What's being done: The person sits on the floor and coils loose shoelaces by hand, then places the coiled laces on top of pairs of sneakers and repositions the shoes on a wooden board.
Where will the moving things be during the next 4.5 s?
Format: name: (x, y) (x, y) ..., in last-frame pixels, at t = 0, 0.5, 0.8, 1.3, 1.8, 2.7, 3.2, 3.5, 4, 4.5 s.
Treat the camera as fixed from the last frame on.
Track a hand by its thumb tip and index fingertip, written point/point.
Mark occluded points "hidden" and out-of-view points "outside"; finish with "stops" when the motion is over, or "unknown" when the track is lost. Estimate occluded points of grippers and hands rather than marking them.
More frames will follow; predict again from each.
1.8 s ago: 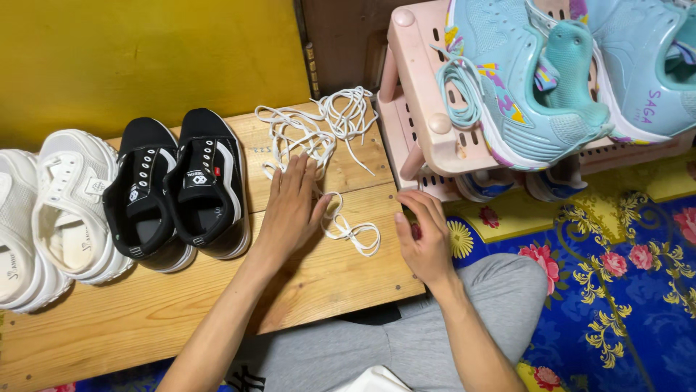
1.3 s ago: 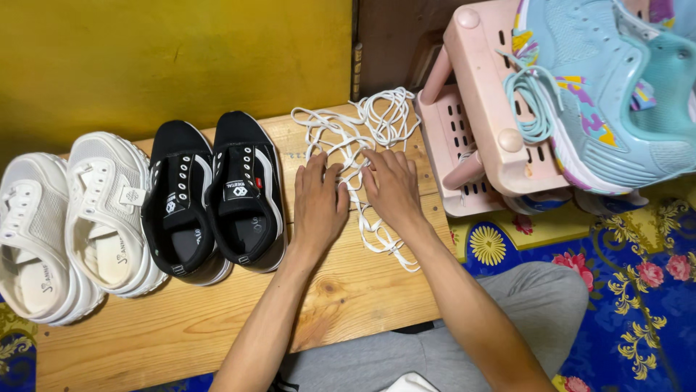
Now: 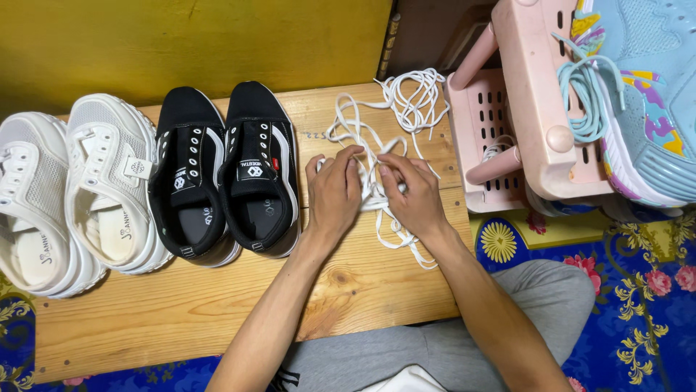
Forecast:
white flat shoelace: (359, 147) (368, 145) (358, 129) (360, 140) (365, 129) (372, 157) (343, 148) (363, 150) (362, 159) (361, 160)
left hand: (354, 164)/(361, 150) (358, 161)/(347, 133) (359, 157)/(348, 128) (373, 159)/(363, 140) (303, 129)/(330, 139) (362, 165)/(374, 184) (313, 134)/(330, 124) (361, 155)/(369, 155) (352, 147)/(366, 161) (344, 143)/(357, 162)
right hand: (380, 171)/(381, 156) (399, 148)/(400, 127) (368, 140)/(362, 125) (371, 154)/(368, 140) (400, 119)/(401, 109) (405, 123)/(405, 116) (355, 187)/(354, 179) (367, 159)/(366, 148) (363, 164)/(355, 141) (369, 158)/(368, 149)

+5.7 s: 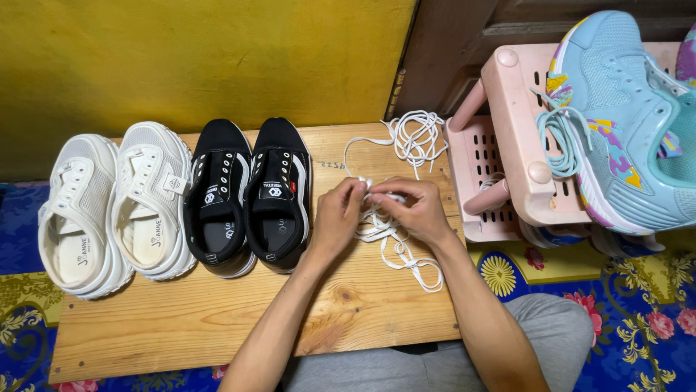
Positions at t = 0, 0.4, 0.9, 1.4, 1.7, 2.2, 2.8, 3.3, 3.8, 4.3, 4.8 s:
white flat shoelace: (365, 187) (348, 173) (358, 179) (362, 185) (370, 184) (386, 182) (395, 209) (387, 203) (444, 229) (573, 233) (592, 223)
left hand: (362, 187)/(367, 194) (329, 174)/(356, 172) (341, 179)/(368, 177) (336, 180)/(372, 179) (365, 186)/(377, 182) (381, 180)/(397, 183) (408, 216)/(423, 212) (392, 192)/(391, 171) (438, 232)/(438, 208) (532, 263)/(537, 225) (545, 260)/(549, 219)
right hand: (376, 200)/(371, 190) (373, 194)/(371, 188) (379, 188)/(376, 180) (382, 186)/(379, 178) (383, 192)/(381, 184) (389, 218)/(385, 204) (404, 214)/(405, 207) (395, 200)/(399, 189) (458, 228)/(457, 216) (594, 231)/(599, 223) (614, 213)/(619, 208)

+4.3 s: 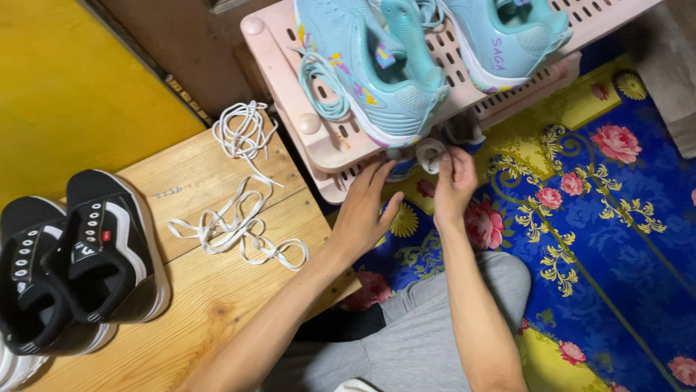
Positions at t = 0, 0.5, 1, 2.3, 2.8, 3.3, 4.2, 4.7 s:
white flat shoelace: (431, 155) (441, 138) hidden hidden hidden hidden hidden hidden
white flat shoelace: (237, 226) (237, 226) (237, 226) (237, 226) (237, 226) (237, 226) (243, 227) (251, 218)
left hand: (401, 197)/(390, 161) (417, 189)/(403, 152) (416, 178)/(398, 182) (350, 233)/(336, 191) (254, 220)/(237, 192) (241, 218)/(241, 201) (258, 225)/(254, 219) (262, 223)/(256, 210)
right hand: (444, 145)/(447, 136) (452, 122)/(456, 116) (422, 107)/(423, 103) (381, 208)/(386, 180) (296, 215)/(292, 191) (275, 204)/(272, 199) (272, 222)/(271, 212) (282, 200)/(281, 195)

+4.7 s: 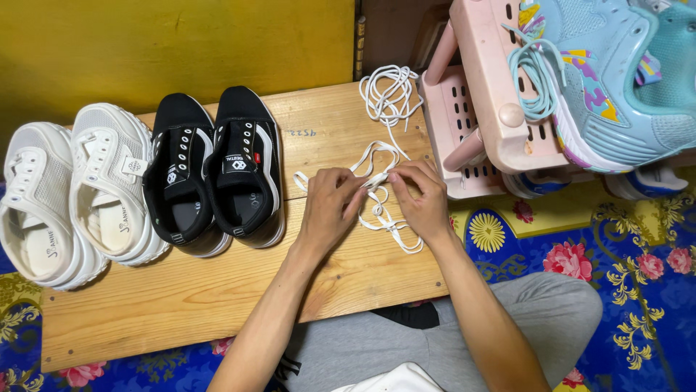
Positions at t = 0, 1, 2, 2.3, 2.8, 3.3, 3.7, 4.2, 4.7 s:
white flat shoelace: (375, 187) (386, 163) (398, 163) stops
black sneaker with white stripe: (245, 169) (245, 169) (262, 159) (281, 208) (285, 219) (294, 227) (294, 227) (281, 219) (255, 207)
black sneaker with white stripe: (182, 174) (182, 174) (171, 162) (183, 159) (210, 156) (234, 105) stops
left hand: (366, 193)/(364, 178) (382, 156)/(378, 150) (248, 193)/(230, 170) (245, 186)/(228, 181) (247, 173)/(243, 149) (232, 128)/(234, 96) (241, 128)/(219, 97) (244, 217)/(252, 199) (240, 190)/(243, 169)
right hand: (392, 177)/(391, 172) (394, 158)/(397, 148) (311, 178)/(295, 172) (310, 238)/(299, 230) (294, 162)/(289, 141) (305, 150)/(305, 127) (304, 145)/(306, 124) (328, 178)/(333, 167) (332, 180)/(336, 166)

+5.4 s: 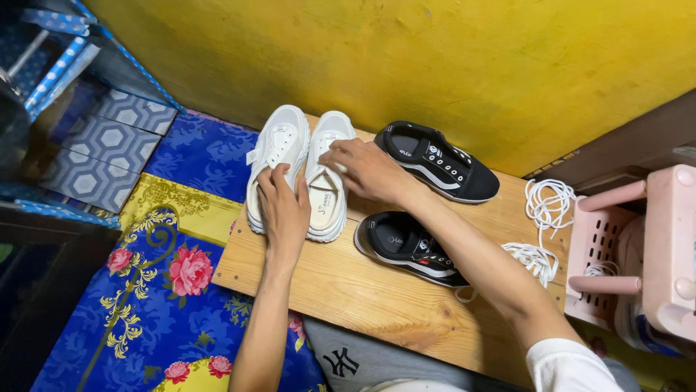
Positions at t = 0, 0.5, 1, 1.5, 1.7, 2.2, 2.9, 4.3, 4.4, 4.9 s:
white sneaker: (327, 176) (328, 176) (323, 192) (301, 257) (303, 259) (303, 259) (303, 259) (278, 209) stops
white sneaker: (276, 161) (278, 162) (277, 160) (278, 160) (279, 158) (296, 136) (308, 128) stops
left hand: (304, 178)/(286, 164) (299, 178)/(287, 178) (286, 180)/(282, 176) (293, 190)/(286, 179) (288, 179)/(292, 165) (288, 138)/(306, 123) (303, 256)/(295, 215) (379, 203)/(373, 183) (390, 216)/(386, 194) (345, 229)/(367, 207)
right hand: (342, 178)/(322, 160) (344, 181)/(338, 169) (340, 200)/(341, 194) (320, 266)/(316, 252) (330, 179)/(320, 153) (322, 157)/(312, 133) (322, 202)/(316, 176) (410, 193)/(410, 176) (437, 206)/(437, 191) (424, 255)/(426, 244)

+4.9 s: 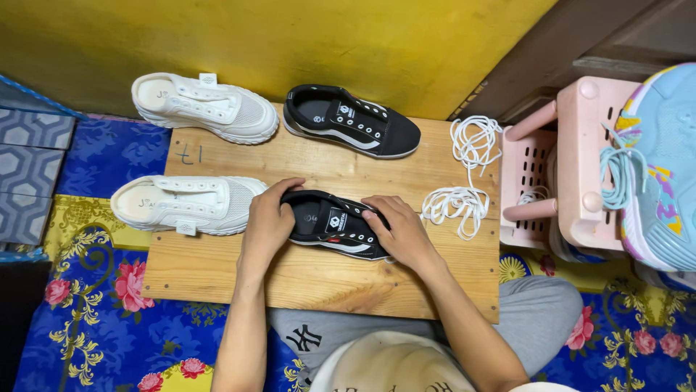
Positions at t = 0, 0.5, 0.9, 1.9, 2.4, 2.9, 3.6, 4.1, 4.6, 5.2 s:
white flat shoelace: (457, 207) (457, 207) (449, 210) (462, 221) (464, 225) (475, 239) (463, 238) (450, 233) (439, 242) (444, 252)
black sneaker with white stripe: (332, 224) (352, 225) stops
left hand: (280, 207)/(300, 179) (349, 218)/(367, 195) (389, 250)/(404, 224) (427, 245)/(427, 249) (421, 219)/(435, 229) (413, 251)/(411, 263) (432, 244)/(437, 254) (416, 219)/(433, 216) (420, 231)/(444, 238) (421, 234)/(448, 255)
right hand: (366, 215)/(367, 204) (416, 241)/(412, 223) (420, 241)/(421, 237) (476, 230)/(478, 225) (435, 257)/(438, 248) (497, 239)/(503, 230) (446, 250)/(449, 242) (431, 270)/(431, 263) (446, 239)/(446, 232) (452, 237)/(452, 229)

